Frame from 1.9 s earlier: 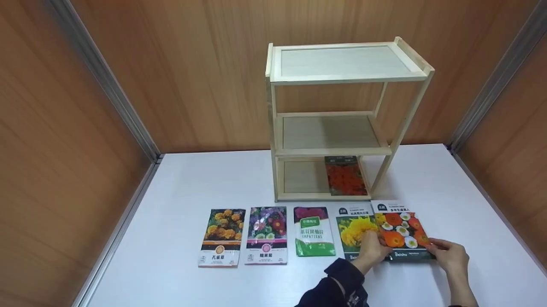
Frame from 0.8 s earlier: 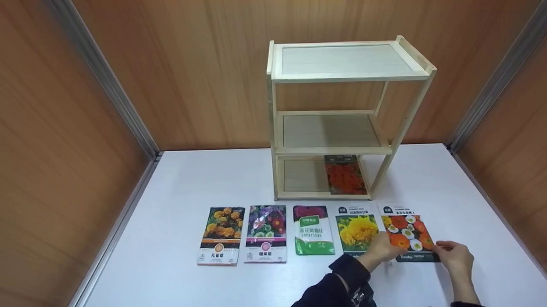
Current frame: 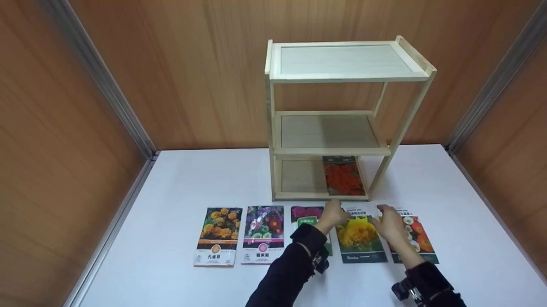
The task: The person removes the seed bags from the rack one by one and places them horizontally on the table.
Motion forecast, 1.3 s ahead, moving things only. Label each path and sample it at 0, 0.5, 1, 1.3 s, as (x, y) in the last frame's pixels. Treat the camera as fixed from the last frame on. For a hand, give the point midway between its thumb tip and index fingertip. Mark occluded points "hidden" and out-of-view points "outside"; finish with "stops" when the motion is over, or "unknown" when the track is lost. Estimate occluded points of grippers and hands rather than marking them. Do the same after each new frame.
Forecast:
left hand: (344, 213) (331, 193) (331, 192) unknown
right hand: (371, 213) (347, 187) (344, 186) unknown

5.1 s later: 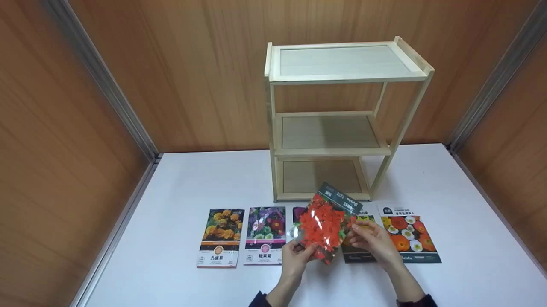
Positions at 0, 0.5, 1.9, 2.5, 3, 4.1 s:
dark green seed packet with red flowers: (327, 222) (326, 241) (318, 222) (331, 243) (334, 241) (342, 237)
left hand: (311, 240) (306, 253) (316, 239) (315, 250) (313, 248) (319, 251)
right hand: (349, 225) (357, 230) (346, 237) (354, 241) (353, 246) (359, 245)

